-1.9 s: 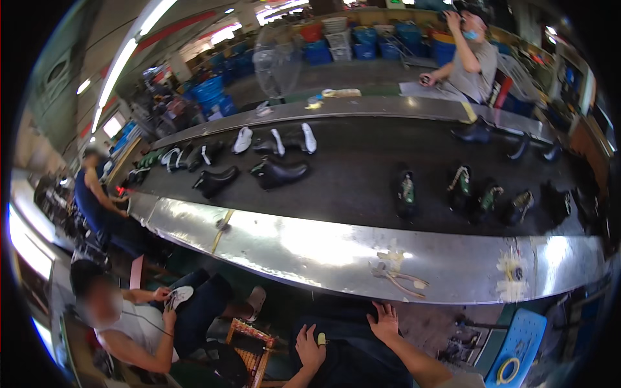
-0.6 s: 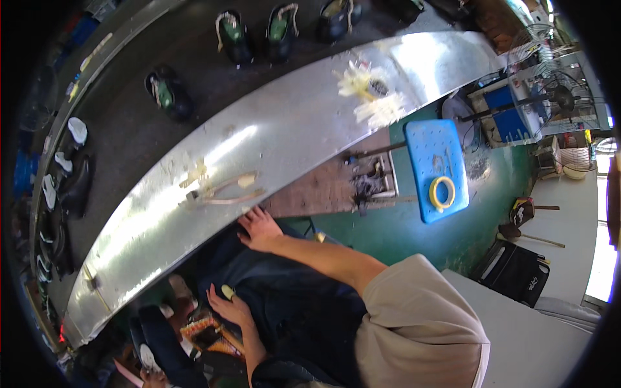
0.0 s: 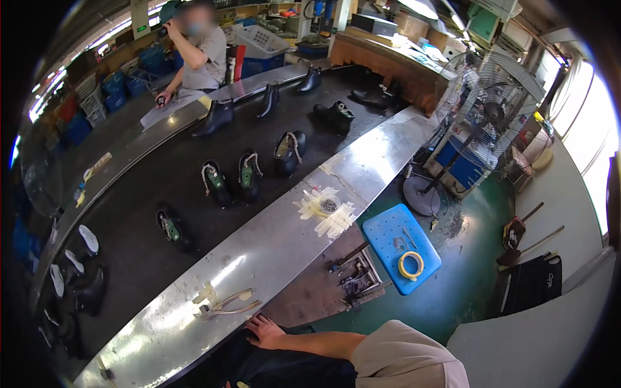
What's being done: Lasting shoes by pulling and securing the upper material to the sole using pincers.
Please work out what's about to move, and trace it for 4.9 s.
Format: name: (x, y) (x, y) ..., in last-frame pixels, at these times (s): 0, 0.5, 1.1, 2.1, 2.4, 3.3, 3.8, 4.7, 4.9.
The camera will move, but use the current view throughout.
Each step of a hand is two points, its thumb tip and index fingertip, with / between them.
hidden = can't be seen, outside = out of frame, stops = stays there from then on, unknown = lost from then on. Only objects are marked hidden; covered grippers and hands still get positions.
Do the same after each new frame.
metal lasting pincers: (221, 307) (221, 307) (223, 303) (158, 275) (152, 281) (165, 264) stops
left hand: (238, 384)/(226, 385) (248, 386)/(232, 383) (179, 376)/(168, 367) (151, 355)/(136, 345) (152, 361)/(136, 350) unknown
right hand: (247, 341)/(243, 326) (254, 339)/(245, 326) (244, 297)/(229, 281) (167, 290)/(174, 291) (164, 294)/(172, 295) (165, 253)/(168, 260) (166, 257)/(168, 265) stops

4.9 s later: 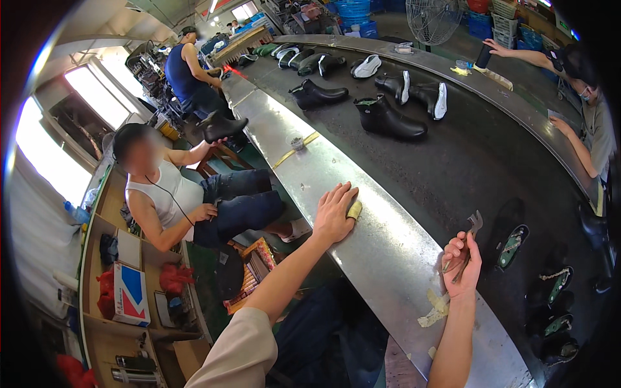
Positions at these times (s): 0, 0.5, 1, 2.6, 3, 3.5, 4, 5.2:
metal lasting pincers: (469, 241) (467, 240) (468, 240) (466, 238) (465, 239) (462, 232) (451, 231) (448, 212)
right hand: (470, 235)/(462, 235) (469, 234)/(461, 234) (468, 234)/(459, 233) (466, 232)/(458, 231) (465, 232)/(457, 231) (459, 228)/(451, 225) (439, 231)/(437, 241) (441, 217)/(441, 228)

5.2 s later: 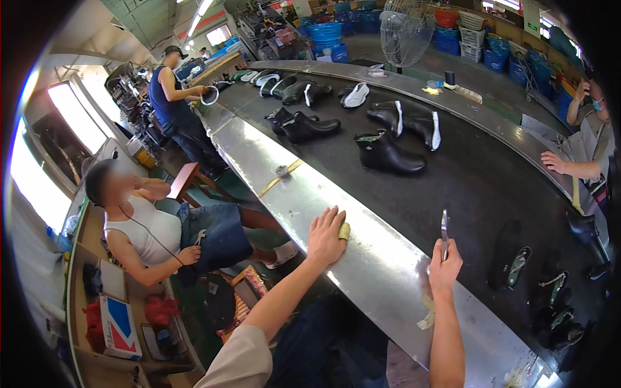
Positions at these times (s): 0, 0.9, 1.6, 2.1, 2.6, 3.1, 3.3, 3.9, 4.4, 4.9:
metal lasting pincers: (444, 236) (459, 223) (446, 223) (439, 241) (434, 244) (430, 245) (429, 244) (428, 218) (330, 257) (315, 305)
black ankle boot with white insole: (354, 95) (354, 95) (354, 95) (354, 95) (354, 95) (356, 96) (356, 101) (311, 121) (254, 272) (267, 315)
left hand: (342, 231)/(341, 211) (335, 229)/(335, 210) (320, 177)/(320, 173) (327, 120)/(326, 114) (317, 106)/(304, 95) (335, 107)/(326, 113) (338, 112)/(330, 121) (304, 156)/(305, 144) (251, 313)/(239, 273) (236, 313)/(224, 293)
right hand: (439, 242)/(439, 252) (447, 227)/(448, 240) (438, 226)/(439, 240) (427, 250)/(431, 259) (423, 247)/(426, 258) (418, 246)/(421, 259) (417, 246)/(419, 259) (419, 225)/(422, 237) (329, 262)/(317, 256) (287, 333)/(296, 310)

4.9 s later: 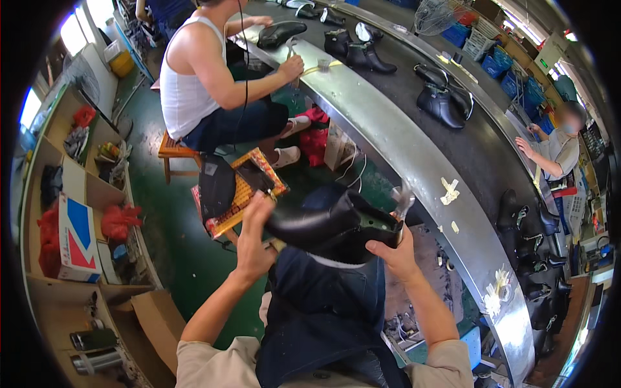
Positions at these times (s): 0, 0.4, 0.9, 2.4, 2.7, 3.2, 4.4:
metal lasting pincers: (401, 213) (350, 248) (357, 255) (387, 228) (368, 213) (368, 227) (356, 240)
black ankle boot with white insole: (332, 229) (315, 223) (324, 222) (354, 214) (345, 232) (349, 225) (348, 225)
left hand: (271, 233)/(270, 202) (287, 195)/(324, 199) (310, 196)/(308, 203) (330, 190)/(339, 186) (342, 221)/(340, 201) (343, 220)/(341, 203) (337, 216)/(345, 205)
right hand: (361, 248)/(369, 222) (328, 274)/(344, 248) (361, 269)/(365, 271) (378, 239)/(376, 236) (358, 222)/(364, 219) (368, 235)/(352, 239) (352, 252)/(354, 251)

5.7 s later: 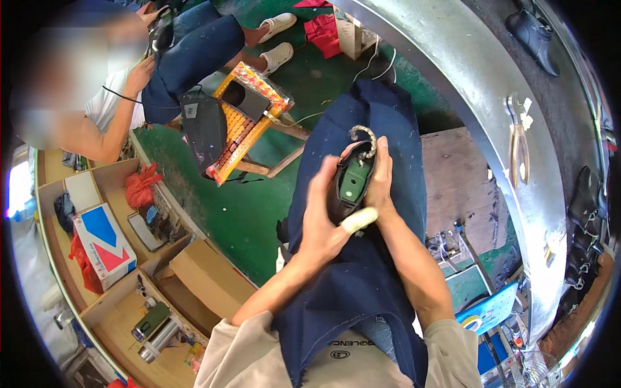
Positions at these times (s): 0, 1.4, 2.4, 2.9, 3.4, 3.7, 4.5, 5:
metal lasting pincers: (517, 136) (516, 125) (410, 162) (395, 165) (395, 177) (384, 152) (395, 195) (385, 197)
black ankle boot with white insole: (353, 180) (377, 162) (392, 159) (386, 161) (376, 160) (378, 162) (373, 163) (366, 161)
left hand: (369, 215)/(323, 161) (386, 146)/(367, 123) (368, 140)/(374, 120) (365, 146)/(368, 124) (370, 160)/(362, 141) (375, 165)/(361, 141) (366, 158)/(356, 144) (357, 165)/(342, 131)
right hand: (391, 137)/(350, 154) (511, 135)/(524, 130) (401, 167)/(410, 171) (398, 180)/(413, 179) (389, 185)/(393, 190) (389, 165)/(402, 157) (397, 212)/(414, 209) (385, 203)/(398, 211)

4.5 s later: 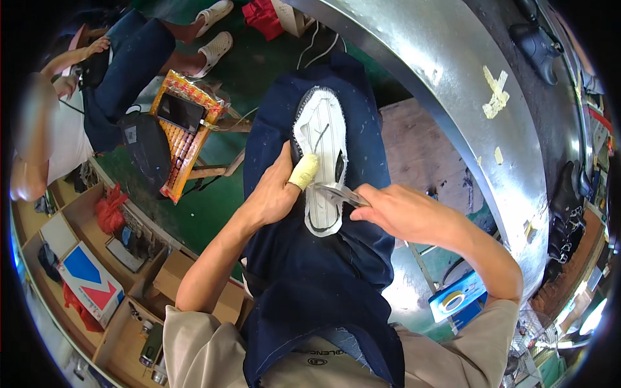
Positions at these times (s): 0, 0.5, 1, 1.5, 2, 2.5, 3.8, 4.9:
metal lasting pincers: (347, 196) (338, 198) (349, 212) (331, 194) (344, 170) (325, 139) (345, 176) (325, 202)
left hand: (310, 160)/(300, 141) (302, 168)/(281, 130) (321, 193)/(280, 142) (340, 211)/(285, 137) (308, 152)/(310, 126) (343, 168)/(315, 123) (337, 199)/(299, 146) (307, 177)/(316, 168)
right hand: (352, 215)/(371, 206) (338, 205)/(356, 207) (355, 230)/(371, 227) (338, 209)/(350, 197) (341, 186)/(349, 191) (337, 160)/(353, 147) (364, 183)/(364, 166) (327, 210)/(332, 217)

